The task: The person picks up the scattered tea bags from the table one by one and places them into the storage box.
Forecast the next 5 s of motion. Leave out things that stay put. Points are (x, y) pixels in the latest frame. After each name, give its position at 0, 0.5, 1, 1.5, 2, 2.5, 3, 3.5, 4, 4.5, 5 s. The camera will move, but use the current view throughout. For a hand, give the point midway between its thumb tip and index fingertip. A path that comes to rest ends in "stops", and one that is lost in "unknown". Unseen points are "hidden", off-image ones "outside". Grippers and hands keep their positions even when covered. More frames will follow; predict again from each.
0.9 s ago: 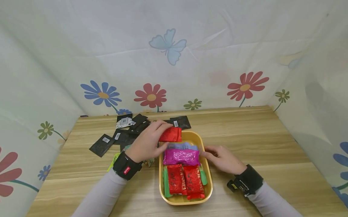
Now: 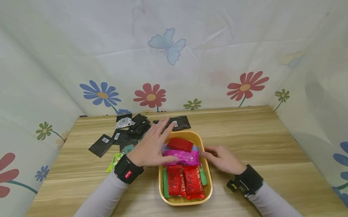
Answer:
black tea sachet with barcode: (102, 145) (102, 145) (105, 142) (104, 143) (102, 142) (102, 141) (134, 142) (170, 161) (180, 180) (185, 185) (185, 185)
left hand: (178, 139) (149, 130) (113, 136) (108, 141) (107, 141) (108, 139) (138, 141) (175, 159) (187, 177) (176, 163) (156, 146)

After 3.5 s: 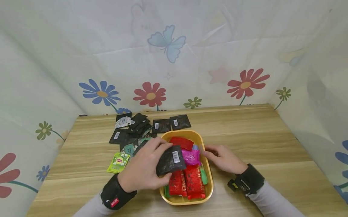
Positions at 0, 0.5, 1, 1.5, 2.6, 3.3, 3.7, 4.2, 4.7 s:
black tea sachet with barcode: (170, 161) (180, 180) (185, 186) stops
green-label patterned tea sachet: (146, 151) (146, 151) (146, 151) (146, 151) (152, 152) (148, 145) (151, 148) (185, 171) (190, 184)
left hand: (175, 158) (188, 177) (176, 162) (156, 146) (154, 152) (152, 140) (157, 142) (192, 167) (197, 178)

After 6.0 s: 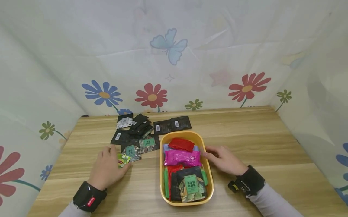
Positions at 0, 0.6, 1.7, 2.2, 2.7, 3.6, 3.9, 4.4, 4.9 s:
yellow-green Lipton tea bag: (123, 160) (120, 159) (118, 155) (127, 145) (166, 148) (175, 166) stops
left hand: (128, 153) (125, 156) (117, 156) (128, 144) (172, 144) (150, 117) (135, 115) (130, 118) (127, 121)

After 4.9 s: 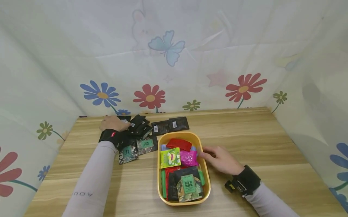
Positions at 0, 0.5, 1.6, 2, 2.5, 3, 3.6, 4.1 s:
white-label patterned tea sachet: (125, 119) (127, 116) (172, 149) (170, 152) stops
black tea sachet with barcode: (136, 121) (136, 121) (136, 121) (136, 121) (136, 121) (140, 122) (142, 124) (145, 127)
left hand: (125, 121) (128, 118) (176, 138) (156, 121) (141, 117) (143, 124) (147, 125) (150, 126)

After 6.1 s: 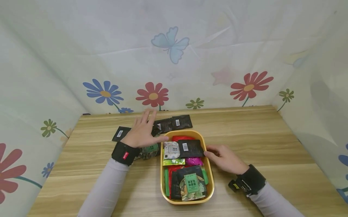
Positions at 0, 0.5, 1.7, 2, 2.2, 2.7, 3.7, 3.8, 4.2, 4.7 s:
black tea sachet with barcode: (149, 127) (149, 127) (153, 122) (166, 129) (172, 133) (177, 147) stops
black tea sachet with barcode: hidden hidden hidden hidden hidden hidden (150, 128) (150, 129) (151, 128) (158, 126)
left hand: (166, 122) (157, 123) (158, 121) (171, 129) (176, 134) (173, 131) (151, 126) (151, 127) (151, 127) (160, 126)

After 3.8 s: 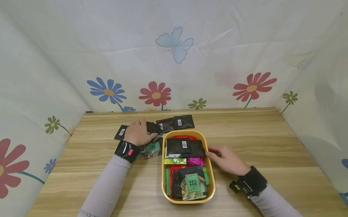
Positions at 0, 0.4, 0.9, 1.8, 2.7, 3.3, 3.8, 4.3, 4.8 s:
black tea sachet with barcode: (152, 128) (153, 127) (160, 125) (186, 141) (193, 145) stops
black tea sachet with barcode: hidden hidden hidden (151, 130) (151, 130) (151, 130) (153, 130) (153, 126) (168, 137)
left hand: (154, 126) (154, 126) (163, 125) (190, 140) (167, 129) (157, 129) (156, 131) (155, 127) (170, 136)

